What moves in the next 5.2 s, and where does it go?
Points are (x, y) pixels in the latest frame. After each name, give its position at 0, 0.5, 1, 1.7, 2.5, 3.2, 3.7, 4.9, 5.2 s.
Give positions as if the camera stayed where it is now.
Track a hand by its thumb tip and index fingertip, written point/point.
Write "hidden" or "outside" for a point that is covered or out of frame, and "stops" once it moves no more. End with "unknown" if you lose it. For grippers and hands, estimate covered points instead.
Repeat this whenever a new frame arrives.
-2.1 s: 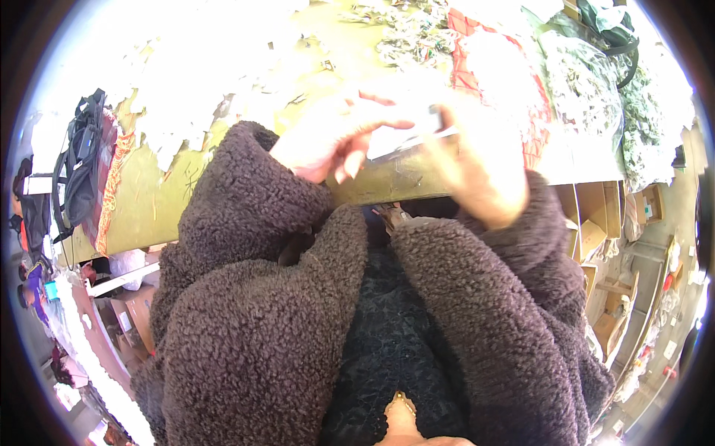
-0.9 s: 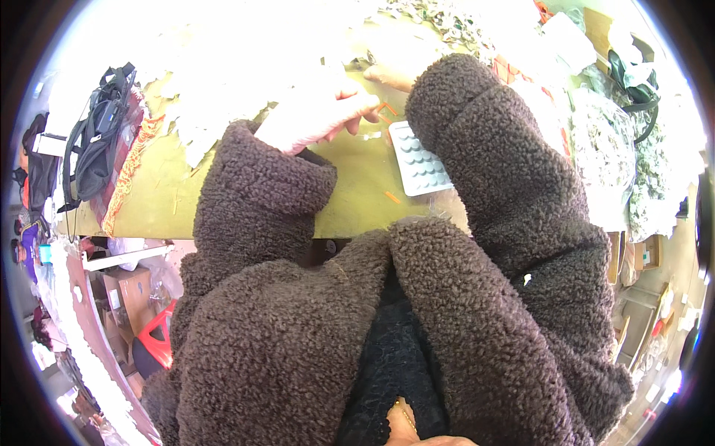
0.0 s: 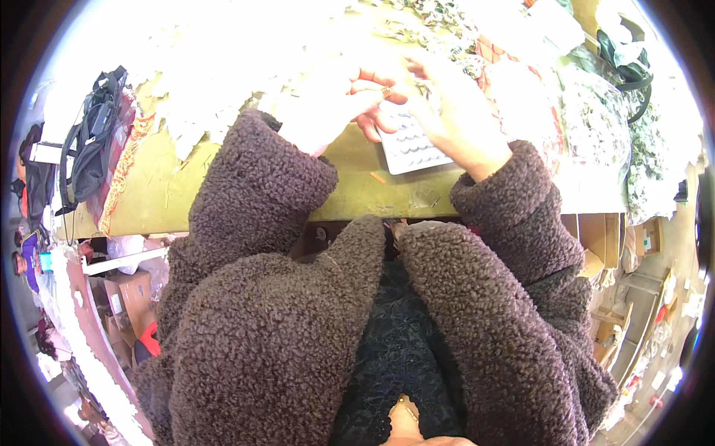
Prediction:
coiled wire light string with small green circuit board: (398, 91) (391, 100) (392, 103) (449, 116) (458, 103) (451, 107) (425, 117) stops
small white plastic battery case: hidden hidden hidden hidden hidden (366, 85) (382, 111) (405, 86) (409, 87)
white hinged plastic case: hidden hidden hidden (335, 76) (335, 76) (341, 98) (369, 140) hidden hidden
left hand: (382, 91)/(388, 83) (383, 92)/(387, 85) (387, 98)/(389, 94) (319, 16)/(318, 13) (353, 41)/(355, 40) (372, 56)/(363, 47) (410, 88)/(409, 91) (412, 103)/(412, 102) (414, 99)/(419, 97)
right hand: (415, 94)/(413, 60) (405, 108)/(387, 82) (401, 112)/(391, 91) (452, 92)/(445, 81) (466, 79)/(461, 77) (460, 86)/(450, 77) (429, 98)/(421, 92) stops

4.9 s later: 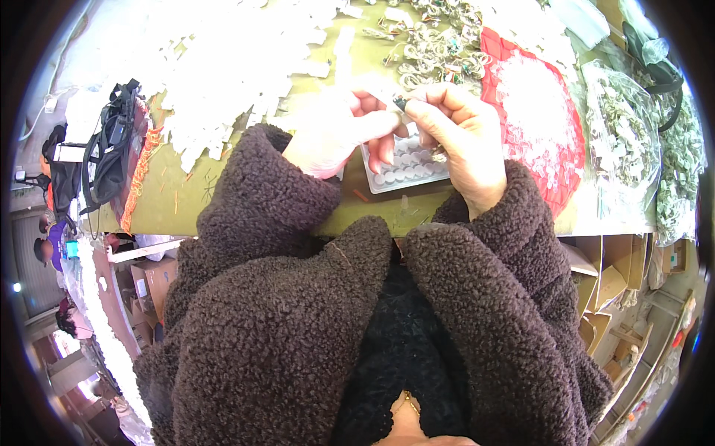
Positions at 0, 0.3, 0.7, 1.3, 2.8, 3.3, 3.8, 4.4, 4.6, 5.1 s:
coiled wire light string with small green circuit board: (418, 125) (420, 128) (409, 134) (407, 133) (383, 133) (397, 143) (383, 127) (410, 141) (406, 146) (389, 123)
small white plastic battery case: (385, 96) (388, 97) (387, 105) (395, 106) (385, 91) (399, 121) (386, 97) (410, 121) (408, 124) (390, 92)
left hand: (393, 115)/(397, 113) (394, 111)/(403, 107) (389, 111)/(392, 107) (387, 95)/(398, 90) (373, 93)/(395, 90) (387, 107)/(407, 108) (371, 97)/(391, 97) (397, 117)/(415, 114) (396, 119)/(415, 119) (372, 97)/(390, 96)
right hand: (413, 110)/(410, 106) (413, 107)/(407, 106) (405, 115)/(396, 101) (408, 116)/(410, 109) (437, 109)/(438, 95) (414, 131)/(410, 116) (461, 132)/(461, 119) (427, 129)/(431, 121) (412, 138)/(415, 122) (457, 116)/(451, 95)

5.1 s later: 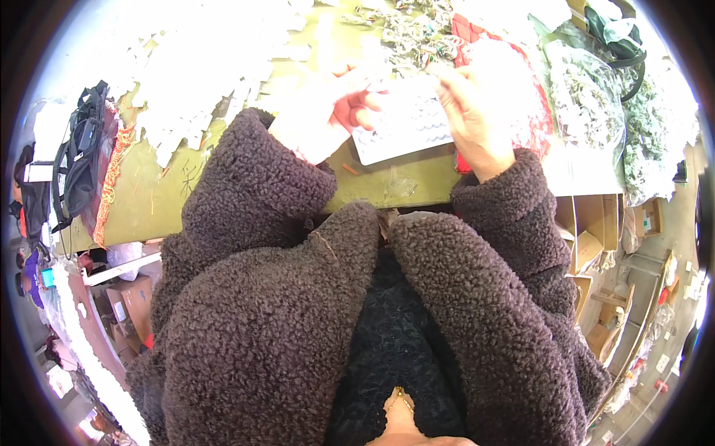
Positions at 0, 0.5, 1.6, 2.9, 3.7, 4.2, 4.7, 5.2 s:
coiled wire light string with small green circuit board: (374, 98) (392, 108) (397, 123) (390, 128) (398, 145) (385, 131) (395, 141) (400, 146)
small white plastic battery case: (375, 69) (391, 83) (400, 98) (394, 105) (397, 119) (383, 102) (394, 112) (406, 114)
left hand: (359, 74)/(374, 74) (377, 82)/(391, 80) (388, 95)/(402, 96) (388, 90)/(401, 92) (386, 110)/(399, 108) (372, 101)/(380, 96) (395, 110)/(405, 114) (404, 101)/(424, 108)
right hand: (436, 91)/(430, 72) (432, 101)/(431, 94) (414, 105)/(409, 94) (406, 112)/(405, 92) (429, 143)/(424, 128) (490, 142)/(493, 134) (500, 126)/(497, 125) (445, 118)/(433, 90)

